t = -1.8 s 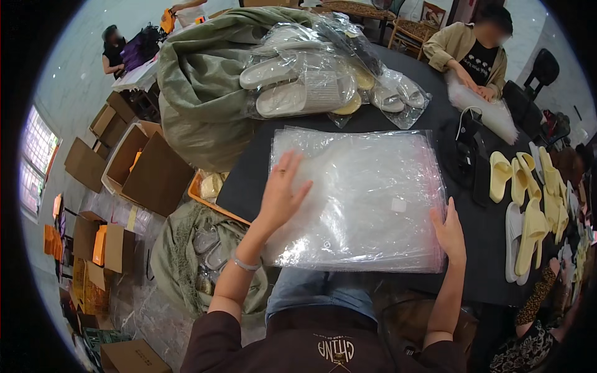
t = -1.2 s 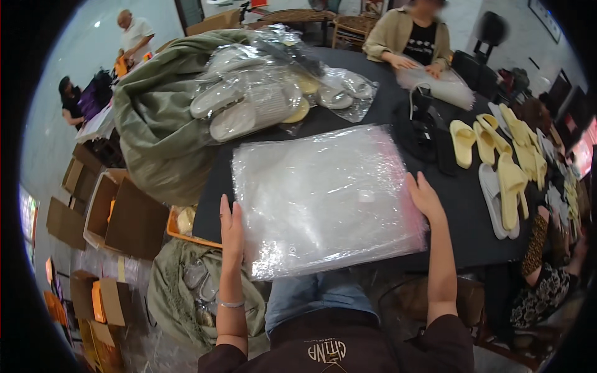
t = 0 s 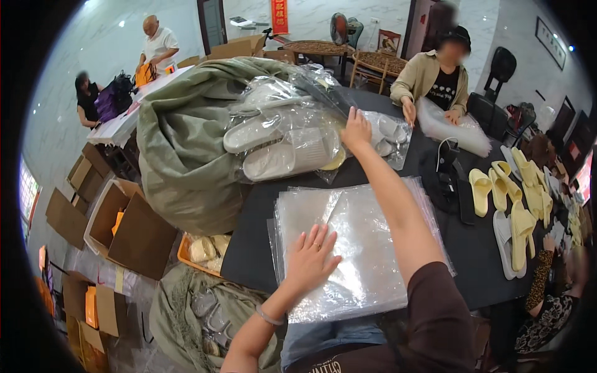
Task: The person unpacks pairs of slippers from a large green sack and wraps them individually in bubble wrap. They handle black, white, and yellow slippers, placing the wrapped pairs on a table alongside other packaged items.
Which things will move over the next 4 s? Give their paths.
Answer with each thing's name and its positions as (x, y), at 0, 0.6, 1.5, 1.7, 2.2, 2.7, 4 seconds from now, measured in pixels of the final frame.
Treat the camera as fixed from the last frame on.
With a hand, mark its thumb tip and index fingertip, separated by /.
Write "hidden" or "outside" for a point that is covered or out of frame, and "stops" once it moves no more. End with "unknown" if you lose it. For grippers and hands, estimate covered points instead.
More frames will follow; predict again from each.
pair of black slippers: (326, 93) (333, 102) (365, 87) (401, 110) (406, 227) (392, 229) (351, 258)
clear plastic bag: (325, 90) (335, 104) (363, 92) (396, 113) (407, 240) (383, 236) (345, 256)
left hand: (338, 258)/(332, 233) (336, 256)/(330, 233) (327, 258)/(325, 234) (326, 255)/(326, 232) (322, 262)/(316, 248) (374, 268)/(372, 271) (280, 275)/(269, 273)
right hand: (345, 127)/(354, 106) (354, 118)/(356, 117) (379, 111)/(393, 105) (413, 136)/(425, 127) (372, 272)/(374, 248) (397, 182)/(404, 179) (405, 209)/(390, 219)

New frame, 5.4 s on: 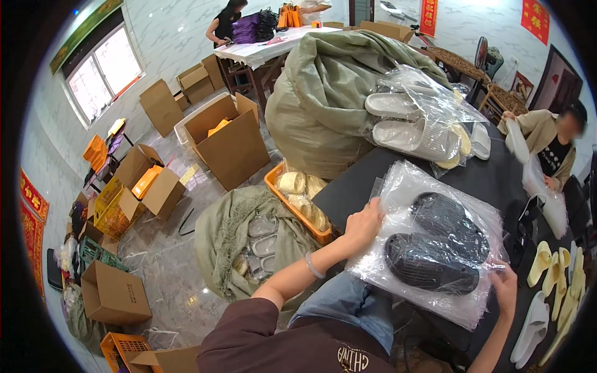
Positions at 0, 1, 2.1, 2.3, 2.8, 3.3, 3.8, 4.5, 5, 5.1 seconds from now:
pair of black slippers: (438, 242) (469, 255) (469, 239) (474, 239) (474, 237) (480, 236) (413, 259) (436, 219) (447, 220) (460, 225)
left hand: (383, 215)/(377, 204) (394, 232)/(392, 208) (396, 244)/(396, 219) (396, 243)/(397, 219) (415, 193)/(407, 169) (417, 193)/(413, 170) (415, 193)/(413, 172) (412, 192)/(411, 173) stops
right hand: (491, 275)/(494, 259) (479, 265)/(485, 257) (468, 227)/(471, 236) (479, 229)/(483, 238) (478, 231)/(482, 237) (485, 231)/(488, 237) (416, 268)/(425, 267) (451, 222)/(457, 216) (452, 214)/(458, 219) (464, 220)/(469, 226)

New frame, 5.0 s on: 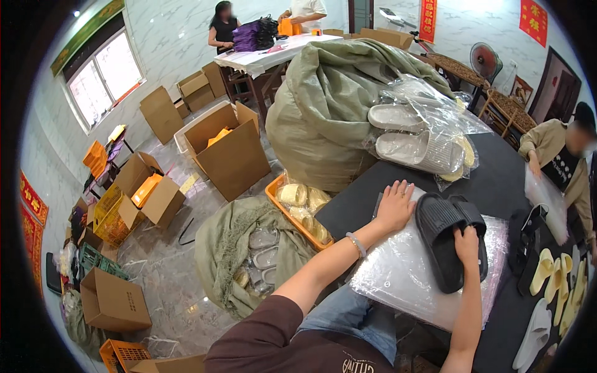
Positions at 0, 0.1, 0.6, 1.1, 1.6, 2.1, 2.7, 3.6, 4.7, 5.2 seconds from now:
pair of black slippers: (451, 235) (464, 239) (472, 246) (469, 246) (482, 242) (503, 329) (533, 331) stops
bagged pair of white slippers: (424, 96) (424, 96) (424, 96) (424, 96) (424, 96) (424, 96) (424, 96) (422, 103) (426, 111) (440, 112)
right hand: (456, 228)/(462, 232) (468, 233)/(473, 239) (475, 241)/(480, 244) (472, 239)/(477, 246) (486, 235)/(488, 241) (511, 329)/(512, 335) (532, 334)/(533, 336) (452, 236)/(451, 231) (453, 235)/(450, 233) (455, 231)/(452, 227)

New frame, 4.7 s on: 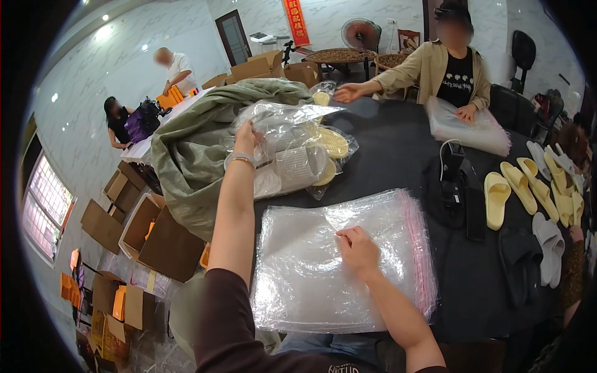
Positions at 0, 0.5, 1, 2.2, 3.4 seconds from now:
bagged pair of white slippers: (285, 126) (263, 135) (349, 242) (349, 262) (347, 243)
large green woven sack: (198, 140) (198, 140) (198, 140) (198, 140) (216, 79)
left hand: (251, 118)/(254, 122) (201, 109)/(208, 112) (274, 216)/(285, 217) (305, 220)/(309, 203) (188, 77)/(198, 74)
right hand: (344, 237)/(342, 236) (343, 233)/(341, 229) (436, 230)/(413, 213) (390, 253)/(386, 245) (314, 130)/(319, 114)

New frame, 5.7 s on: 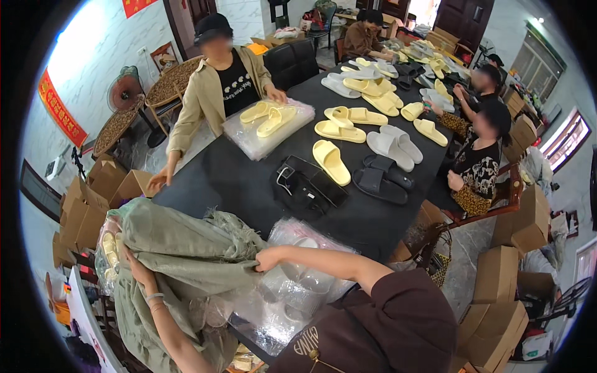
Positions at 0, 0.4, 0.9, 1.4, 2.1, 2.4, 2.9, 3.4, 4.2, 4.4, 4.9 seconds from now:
large green woven sack: (187, 247) (191, 247) (168, 203) (179, 271) (206, 274) (205, 280) (184, 263) (198, 275) (205, 262) (211, 251) (206, 244)
left hand: (136, 254)/(125, 242) (140, 254)/(130, 244) (132, 229)/(129, 224) (253, 267)/(250, 253) (157, 265)/(151, 265) (147, 262)/(156, 263) (213, 284)/(194, 292) (169, 325)/(170, 323) (137, 247)/(128, 263) (152, 253)/(148, 259) (121, 228)/(115, 218)
right hand: (257, 270)/(264, 267) (270, 261)/(265, 254) (232, 153)/(225, 151) (212, 245)/(192, 217) (249, 248)/(236, 246) (230, 249)/(213, 237) (221, 244)/(212, 241) (244, 275)/(240, 279) (260, 277)/(256, 272) (262, 278)/(260, 273) (255, 274)/(251, 270)

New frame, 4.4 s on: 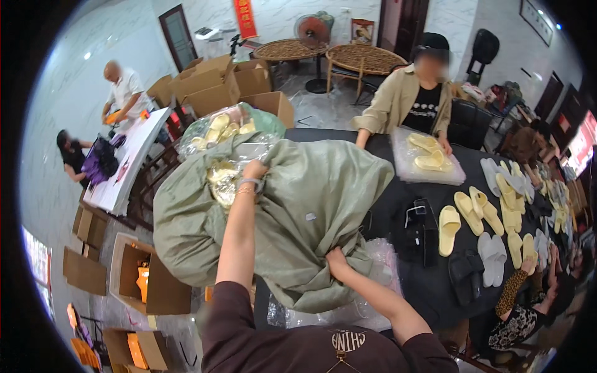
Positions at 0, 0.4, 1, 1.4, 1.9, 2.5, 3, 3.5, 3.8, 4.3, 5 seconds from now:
large green woven sack: (312, 210) (325, 204) (327, 210) (328, 208) (332, 215) (321, 221) (326, 225) (314, 224) (268, 231) (260, 275) (243, 282)
left hand: (265, 166)/(255, 167) (277, 129)/(279, 118) (367, 194)/(336, 169) (350, 187)/(346, 179) (323, 150)/(324, 144) (298, 231)/(310, 223) (329, 272)/(326, 255) (315, 262)/(308, 252) (252, 279)/(246, 270) (224, 308)/(219, 297) (219, 322)/(221, 299)
right hand: (328, 264)/(329, 259) (327, 257)/(326, 251) (325, 261)/(320, 247) (322, 261)/(316, 248) (332, 252)/(332, 241) (337, 229)/(338, 216) (352, 224)/(339, 218) (316, 259)/(308, 243) (315, 255)/(304, 251) (268, 224)/(259, 225) (256, 320)/(233, 306)

